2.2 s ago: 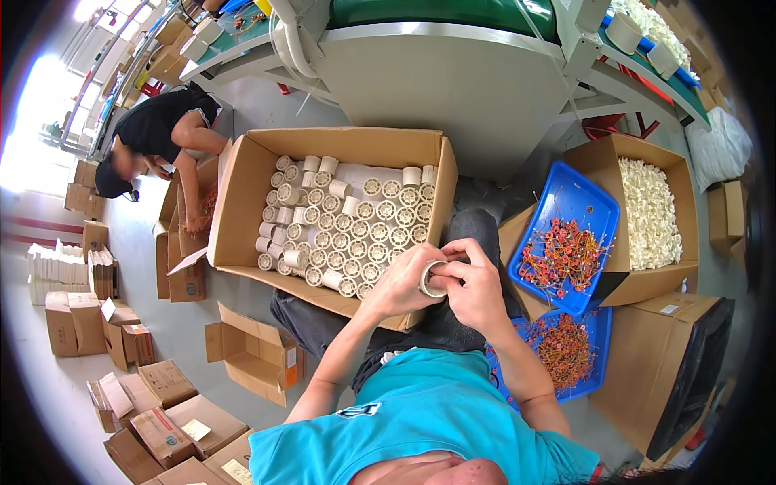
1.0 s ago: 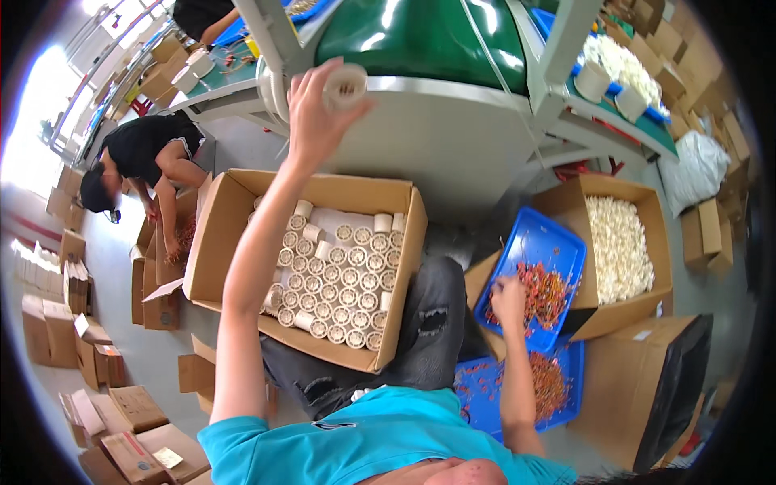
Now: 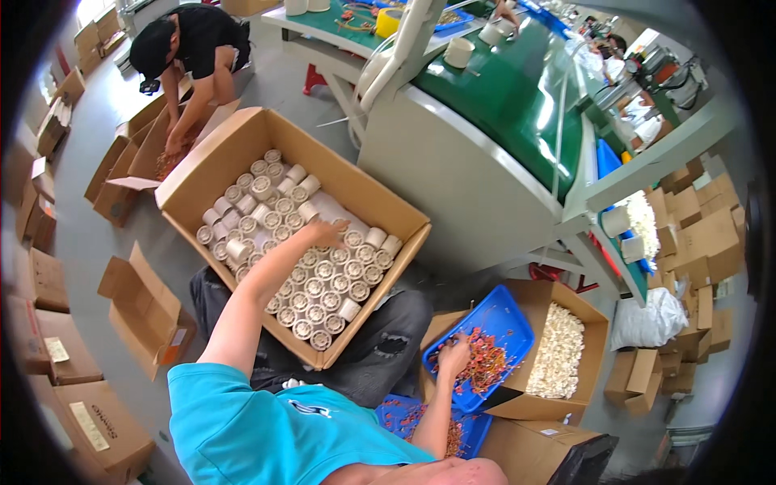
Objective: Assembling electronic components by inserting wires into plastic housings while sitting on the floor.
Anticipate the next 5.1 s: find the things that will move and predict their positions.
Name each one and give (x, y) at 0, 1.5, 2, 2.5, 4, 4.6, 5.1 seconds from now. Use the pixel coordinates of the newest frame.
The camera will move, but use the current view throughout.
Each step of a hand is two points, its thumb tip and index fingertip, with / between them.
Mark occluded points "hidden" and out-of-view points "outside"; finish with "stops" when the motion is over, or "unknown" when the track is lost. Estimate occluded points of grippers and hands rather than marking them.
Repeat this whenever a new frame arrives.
white cylindrical plastic housing: hidden (374, 350) (366, 314) (363, 313) (375, 329) (370, 332) (375, 299)
small red component with orange wires: hidden (406, 346) (430, 332) (400, 341) hidden hidden hidden
left hand: (347, 248)/(351, 221) (369, 353)/(386, 337) (376, 325)/(378, 303) (378, 316)/(374, 293) (378, 333)/(387, 318) (373, 332)/(387, 316) (382, 310)/(395, 282)
right hand: (452, 344)/(456, 340) (419, 352)/(412, 337) (428, 339)/(439, 329) (399, 346)/(409, 334) (375, 329)/(378, 320) (370, 331)/(374, 322) (394, 323)/(401, 310)

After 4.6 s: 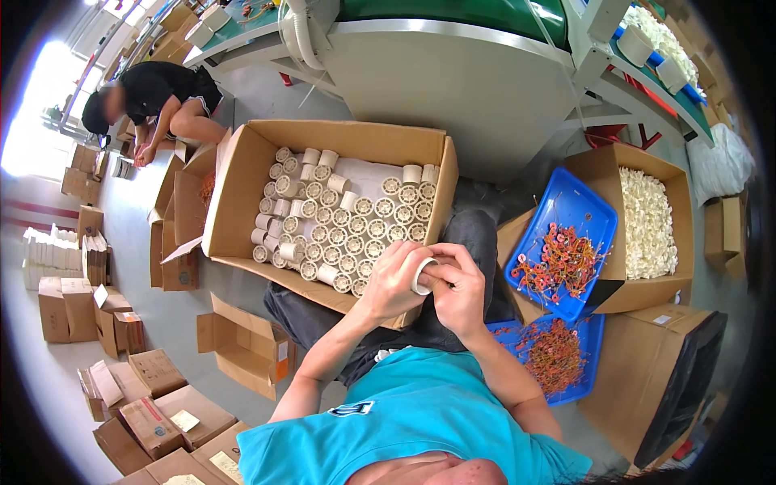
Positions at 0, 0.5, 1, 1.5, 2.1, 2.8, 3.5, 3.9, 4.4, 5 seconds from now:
white cylindrical plastic housing: (424, 276) (418, 239) outside outside stops
white cylindrical plastic housing: (390, 187) (390, 187) (390, 187) (390, 187) (390, 184) (407, 265) (406, 269) (407, 267) (412, 271) (417, 274)
small red component with orange wires: hidden hidden hidden hidden (592, 245) (468, 251) (461, 254) (449, 272) (446, 264) hidden
left hand: (428, 275)/(431, 253) (429, 247)/(425, 214) outside (394, 35)/(375, 11) (405, 196)/(394, 173) (426, 282)/(414, 246) (424, 284)/(411, 250) (426, 268)/(406, 245) (423, 275)/(410, 249) (428, 276)/(422, 253)
right hand: (422, 276)/(420, 266) (443, 257)/(445, 241) (527, 260)/(531, 252) (546, 258)/(550, 249) (581, 251)/(587, 241) (484, 247)/(480, 231) (470, 256)/(469, 242) (456, 275)/(457, 258) (447, 269)/(449, 253) (418, 280)/(418, 266)

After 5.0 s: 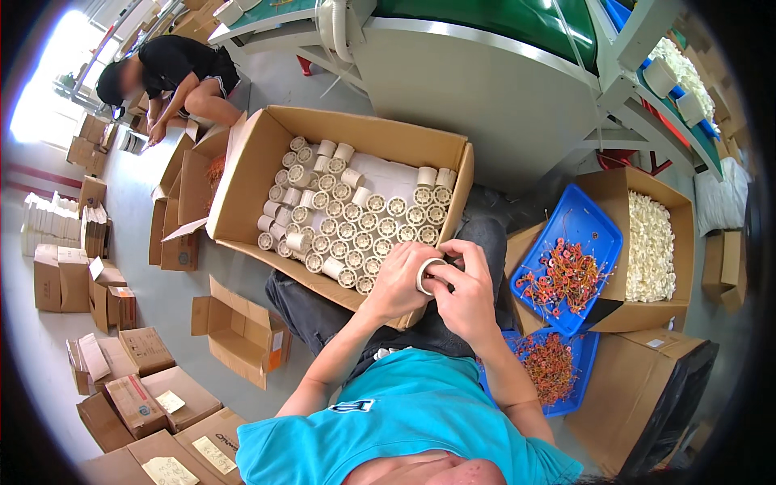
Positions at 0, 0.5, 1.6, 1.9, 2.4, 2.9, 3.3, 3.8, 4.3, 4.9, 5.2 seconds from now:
white cylindrical plastic housing: (430, 276) (427, 279) (428, 63) outside outside outside outside hidden hidden hidden hidden
white cylindrical plastic housing: (422, 195) (422, 195) (422, 195) (422, 195) (422, 195) (426, 195) (414, 185) (428, 264) (427, 290) (419, 283) (417, 275)
small red component with orange wires: hidden hidden hidden hidden hidden (597, 283) (602, 293) (480, 262) (464, 281) (459, 278) (488, 272)
left hand: (439, 279)/(436, 256) (439, 283)/(437, 260) (450, 90)/(435, 45) outside (417, 85)/(401, 62) (436, 206)/(420, 183) (427, 195)/(410, 182) (443, 289)/(443, 248) (441, 314)/(437, 273) (438, 306)/(429, 266) (434, 280)/(420, 253)
right hand: (430, 282)/(432, 269) (428, 285)/(429, 271) (537, 261)/(538, 257) (528, 279)/(530, 276) (554, 272)/(564, 257) (594, 287)/(598, 272) (602, 297)/(608, 285) (492, 266)/(487, 251) (469, 283)/(464, 269) (463, 285)/(463, 269) (496, 280)/(500, 262)

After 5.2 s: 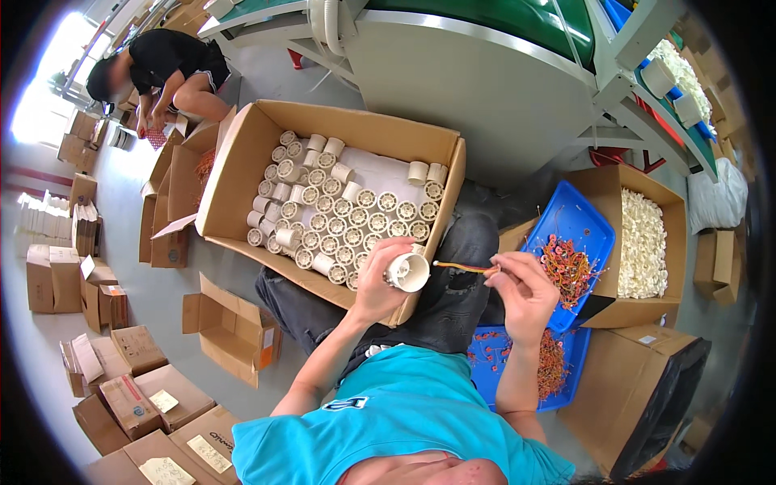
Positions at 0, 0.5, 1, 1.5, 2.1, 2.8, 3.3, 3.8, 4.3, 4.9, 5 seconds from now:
white cylindrical plastic housing: (407, 272) (412, 271) (410, 272) (426, 276) (426, 274) (444, 258) (433, 119) (417, 19) outside hidden hidden
white cylindrical plastic housing: (417, 172) (417, 172) (417, 172) (417, 172) (417, 172) (417, 172) (417, 172) (417, 172) (415, 170) (376, 192) (394, 238)
small red component with orange wires: (480, 269) (463, 275) (444, 281) hidden hidden hidden hidden hidden hidden hidden hidden
small red component with orange wires: hidden hidden hidden hidden hidden hidden hidden hidden (587, 282) (553, 270) (530, 265)
left hand: (425, 277)/(410, 250) (431, 275)/(413, 248) (432, 277)/(414, 249) (433, 278)/(434, 253) (436, 272)/(438, 250) (451, 267)/(461, 240) outside (441, 26)/(424, 1) (411, 176)/(423, 169) (392, 214)/(385, 190) (407, 258)/(408, 228)

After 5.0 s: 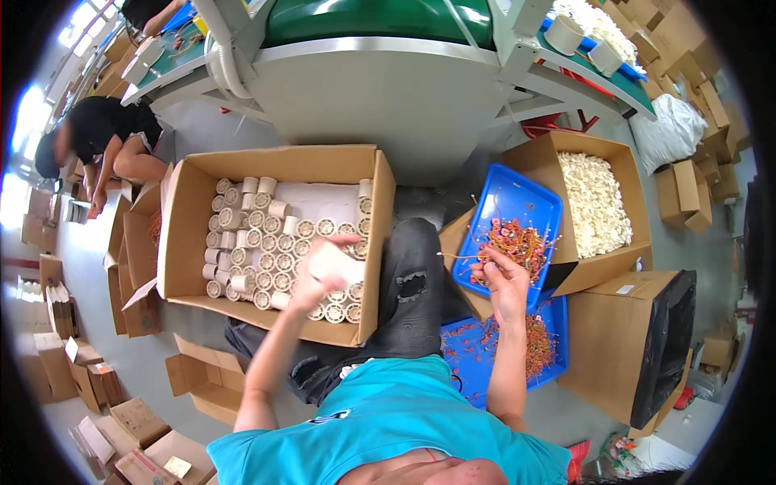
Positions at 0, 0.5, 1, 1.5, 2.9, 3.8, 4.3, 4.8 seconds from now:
white cylindrical plastic housing: (332, 263) (360, 329) (329, 288) (353, 277) (370, 286) (379, 282) outside outside
small red component with orange wires: (478, 256) (396, 294) (424, 260) (394, 285) hidden hidden hidden hidden
left hand: (349, 280)/(344, 251) (376, 355)/(368, 317) (364, 300)/(335, 267) (377, 273)/(350, 253) (382, 285)/(378, 264) (387, 283)/(385, 259) outside outside
right hand: (488, 264)/(485, 250) (408, 287)/(401, 275) (440, 265)/(440, 248) (400, 292)/(401, 276) (372, 287)/(368, 276) (380, 281)/(375, 268) (472, 258)/(474, 248) (484, 255)/(488, 248)

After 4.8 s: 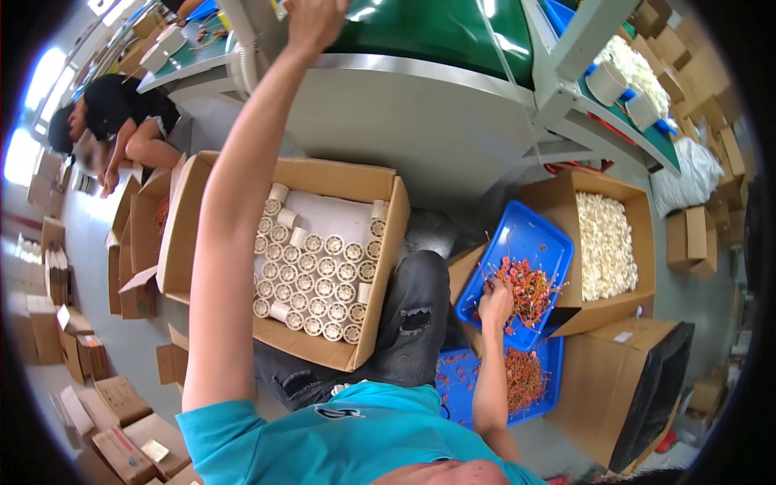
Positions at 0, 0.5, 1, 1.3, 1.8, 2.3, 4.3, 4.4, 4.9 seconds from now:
white cylindrical plastic housing: (380, 210) (386, 208) (352, 198) (352, 259) (342, 311) (368, 347) (377, 327) (378, 327) (383, 318)
small red component with orange wires: hidden hidden (507, 282) (452, 293) (411, 294) (399, 322) hidden hidden hidden
left hand: outside (383, 209)/(369, 195) (367, 199)/(347, 182) (345, 260)/(349, 240) (346, 318)/(356, 298) (380, 372)/(379, 345) (390, 328)/(382, 308) (391, 327)/(383, 308) (395, 322)/(388, 297)
right hand: (489, 290)/(494, 283) (512, 290)/(515, 284) (509, 292)/(512, 284) (452, 297)/(451, 290) (417, 301)/(412, 285) (405, 318)/(403, 308) (374, 335)/(373, 323) (375, 332)/(373, 320) (382, 320)/(380, 308)

